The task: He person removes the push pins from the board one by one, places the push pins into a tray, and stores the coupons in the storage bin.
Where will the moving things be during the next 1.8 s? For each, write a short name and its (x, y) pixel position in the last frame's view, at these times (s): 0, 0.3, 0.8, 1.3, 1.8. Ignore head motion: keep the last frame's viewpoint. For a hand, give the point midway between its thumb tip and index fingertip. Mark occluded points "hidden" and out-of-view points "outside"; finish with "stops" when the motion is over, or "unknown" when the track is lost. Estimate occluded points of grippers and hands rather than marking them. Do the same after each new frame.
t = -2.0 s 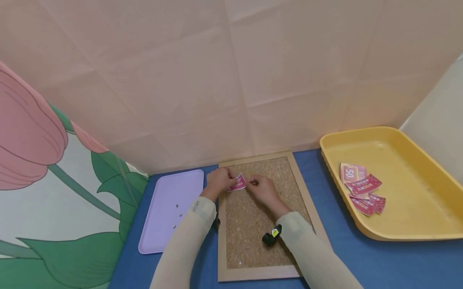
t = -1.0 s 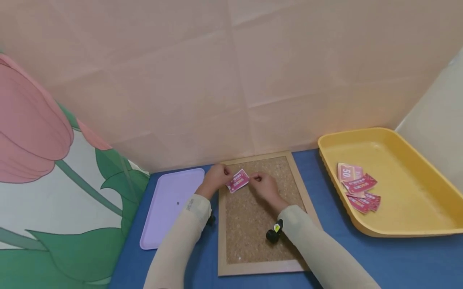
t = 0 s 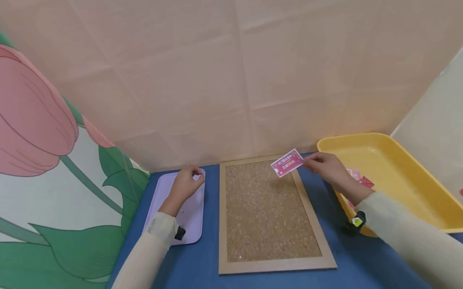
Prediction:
pink coupon with white border: hidden (318, 159) (357, 167) (362, 173) (361, 177)
small metal push pin: hidden (188, 179) (176, 193) (175, 200) (176, 203)

